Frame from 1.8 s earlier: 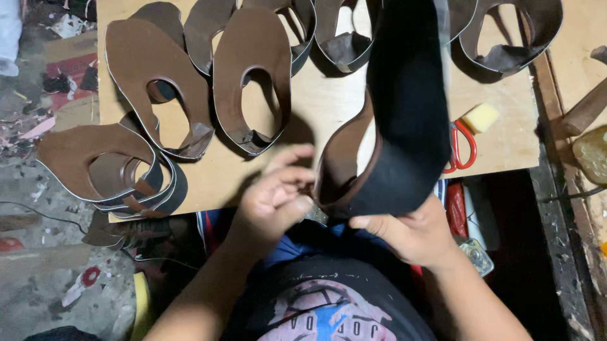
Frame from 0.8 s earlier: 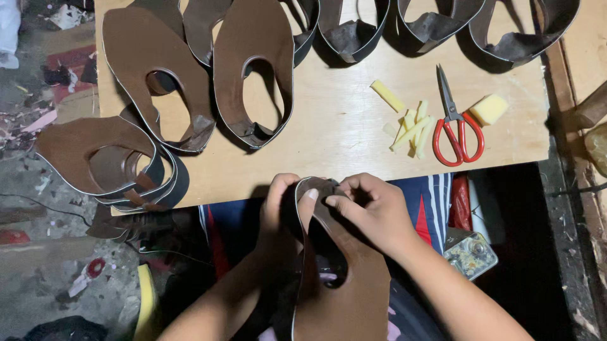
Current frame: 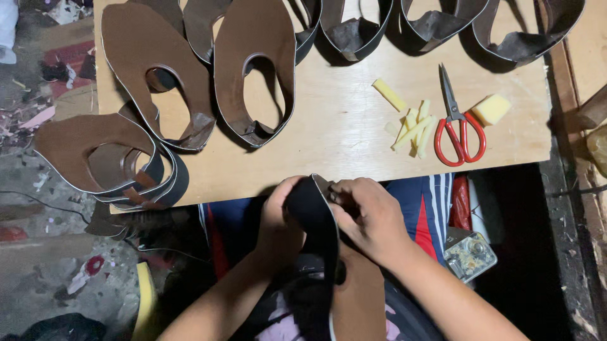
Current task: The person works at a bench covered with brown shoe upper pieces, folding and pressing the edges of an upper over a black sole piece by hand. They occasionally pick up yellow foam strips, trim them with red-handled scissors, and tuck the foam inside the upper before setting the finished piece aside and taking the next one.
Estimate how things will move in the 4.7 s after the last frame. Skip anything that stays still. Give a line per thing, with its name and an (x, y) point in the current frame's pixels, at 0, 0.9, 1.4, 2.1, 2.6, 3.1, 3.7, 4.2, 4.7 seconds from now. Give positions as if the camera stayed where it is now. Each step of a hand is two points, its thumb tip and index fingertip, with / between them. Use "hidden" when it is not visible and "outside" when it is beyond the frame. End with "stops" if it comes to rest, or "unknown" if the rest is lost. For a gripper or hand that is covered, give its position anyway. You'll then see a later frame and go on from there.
black shoe upper with brown lining: (341, 263) (337, 266) (309, 259) (406, 161) (416, 164) (386, 172) (411, 116) (390, 125) (304, 172)
left hand: (312, 194)/(316, 183) (316, 198)/(320, 189) (318, 195)/(325, 186) (335, 188)/(326, 145) (334, 179)/(327, 136) (334, 167)/(326, 151) (329, 193)/(332, 164) (351, 230)/(341, 214) (329, 187)/(330, 179)
right hand: (332, 207)/(337, 197) (336, 200)/(342, 197) (335, 201)/(338, 191) (368, 169)/(374, 166) (358, 158)/(364, 157) (347, 154)/(353, 158) (364, 166)/(348, 165) (382, 215)/(366, 176) (360, 210)/(352, 184)

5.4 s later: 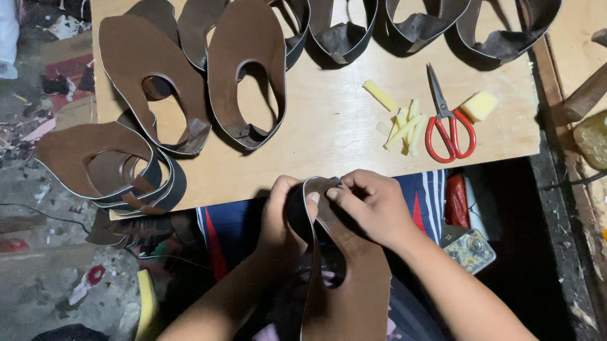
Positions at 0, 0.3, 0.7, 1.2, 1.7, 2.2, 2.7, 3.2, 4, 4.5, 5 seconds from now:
black shoe upper with brown lining: (341, 263) (340, 262) (258, 191) (141, 104) (107, 141) (99, 144) stops
black shoe upper with dark brown lining: hidden hidden hidden outside outside outside outside outside (255, 111) (356, 193) (368, 214)
red-handled scissors: (445, 116) (445, 116) (445, 116) (445, 116) (445, 116) (445, 116) (445, 116) (445, 116) (443, 115) (386, 154) (327, 194)
left hand: (314, 197)/(310, 194) (314, 191)/(310, 193) (304, 188)/(312, 187) (180, 216)/(153, 213) (185, 203)/(139, 202) (243, 225)/(242, 220) (249, 223)/(248, 217) (285, 202)/(268, 169) (296, 200)/(278, 166) (289, 183)/(246, 157) (281, 180)/(255, 172)
right hand: (334, 195)/(346, 194) (342, 199)/(342, 196) (353, 196)/(341, 174) (229, 193)/(199, 177) (153, 200)/(143, 178) (322, 23)/(323, 9) outside (322, 114)/(312, 97) (439, 137)/(456, 130) (408, 212)/(403, 190) (385, 237)/(379, 218)

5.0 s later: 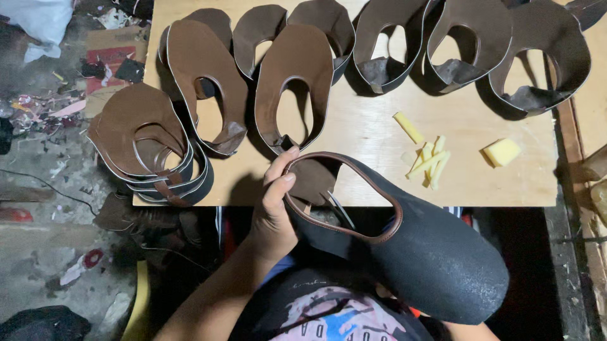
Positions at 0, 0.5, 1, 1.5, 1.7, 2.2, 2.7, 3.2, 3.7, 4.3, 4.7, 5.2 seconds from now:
black shoe upper with dark brown lining: (394, 237) (388, 234) (383, 237) (384, 236) (382, 237) (373, 236) (264, 116) (333, 238) (288, 239) (290, 240) (269, 215) (267, 206)
red-handled scissors: (341, 212) (341, 219) (334, 218) (332, 217) (331, 217) (325, 215) (471, 162) (469, 153) stops
left hand: (306, 191)/(288, 180) (298, 187)/(290, 175) (299, 192)/(287, 175) (307, 195)/(287, 176) (308, 196)/(287, 176) (310, 196)/(279, 175) (311, 201)/(296, 172) (335, 230)/(337, 204) (336, 221)/(334, 212) (317, 211)/(314, 184) (311, 196)/(308, 172) (303, 194)/(311, 173)
right hand: (393, 264)/(388, 245) (383, 271)/(379, 254) (369, 279)/(372, 231) (369, 283)/(379, 224) (371, 276)/(379, 224) (378, 278)/(378, 255) (460, 179)/(481, 177) (367, 211)/(359, 204) (350, 206)/(357, 203) (359, 206)/(362, 186) (434, 163)/(449, 161) (435, 149)/(448, 149)

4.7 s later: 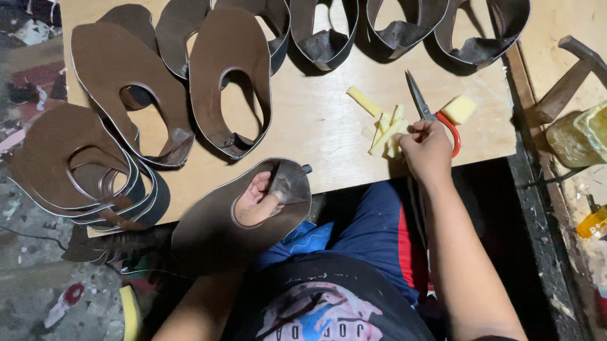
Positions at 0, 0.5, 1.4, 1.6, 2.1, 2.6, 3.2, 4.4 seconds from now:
black shoe upper with dark brown lining: (242, 218) (237, 210) (238, 211) (237, 211) (239, 211) (239, 210) (262, 222) (264, 204)
bunch of yellow foam strips: (388, 133) (395, 129) (408, 113) (401, 112) (400, 115) (398, 111) (372, 125) (292, 168)
left hand: (283, 189)/(276, 165) (274, 188)/(279, 166) (272, 191)/(278, 171) (272, 191)/(278, 171) (273, 191)/(280, 171) (274, 190)/(282, 169) (284, 193)/(284, 175) (293, 177)/(286, 144)
right hand: (398, 132)/(413, 127) (397, 118)/(410, 115) (407, 112)/(418, 113) (400, 110)/(414, 105) (408, 123)/(411, 113) (406, 114)/(411, 104) (371, 135)/(387, 135) (298, 175)/(305, 168)

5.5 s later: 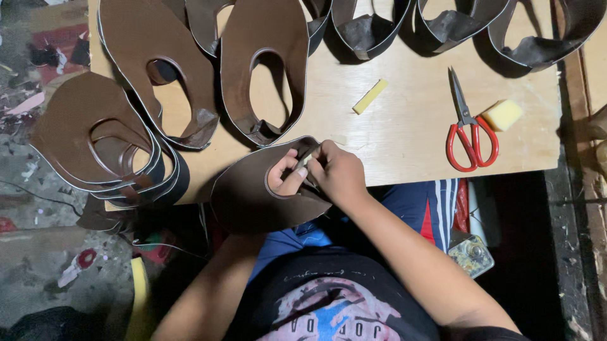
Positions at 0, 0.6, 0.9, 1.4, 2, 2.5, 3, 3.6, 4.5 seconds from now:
black shoe upper with dark brown lining: (270, 188) (277, 197) (268, 202) (270, 210) (273, 215) (273, 216) (280, 220) (295, 226) (285, 226)
left hand: (310, 162)/(310, 167) (308, 176)/(304, 172) (305, 167)/(300, 168) (307, 176)/(306, 181) (313, 182)/(307, 186) (311, 188)/(307, 191) (310, 195)/(302, 187) (305, 191)/(307, 192) (313, 194)/(303, 168)
right hand: (310, 160)/(319, 158) (309, 160)/(318, 158) (319, 175)/(326, 165) (314, 183)/(318, 176) (318, 178)/(322, 178) (316, 177)/(321, 178) (317, 177)/(318, 177) (315, 177)/(320, 171) (313, 174)/(316, 166)

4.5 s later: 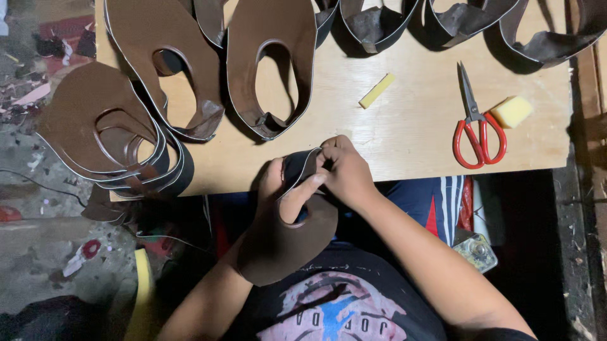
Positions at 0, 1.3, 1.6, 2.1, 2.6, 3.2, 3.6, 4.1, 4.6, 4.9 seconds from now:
black shoe upper with dark brown lining: (288, 220) (297, 230) (329, 205) (272, 231) (278, 240) (262, 243) (263, 251) (267, 251) (288, 203) (280, 209)
left hand: (318, 188)/(308, 162) (305, 189)/(304, 176) (297, 180)/(305, 181) (301, 195)/(309, 186) (303, 188)/(317, 179) (318, 207)/(330, 193) (313, 209)/(325, 198) (321, 232)/(335, 216) (317, 199)/(331, 184) (323, 200)/(335, 191)
right hand: (317, 169)/(321, 160) (318, 173)/(319, 170) (325, 174)/(324, 172) (324, 190)/(316, 188) (318, 201)/(322, 186) (310, 212)/(311, 191) (307, 218)/(319, 190) (318, 198)/(333, 191) (325, 190)/(338, 183) (328, 188)/(329, 177)

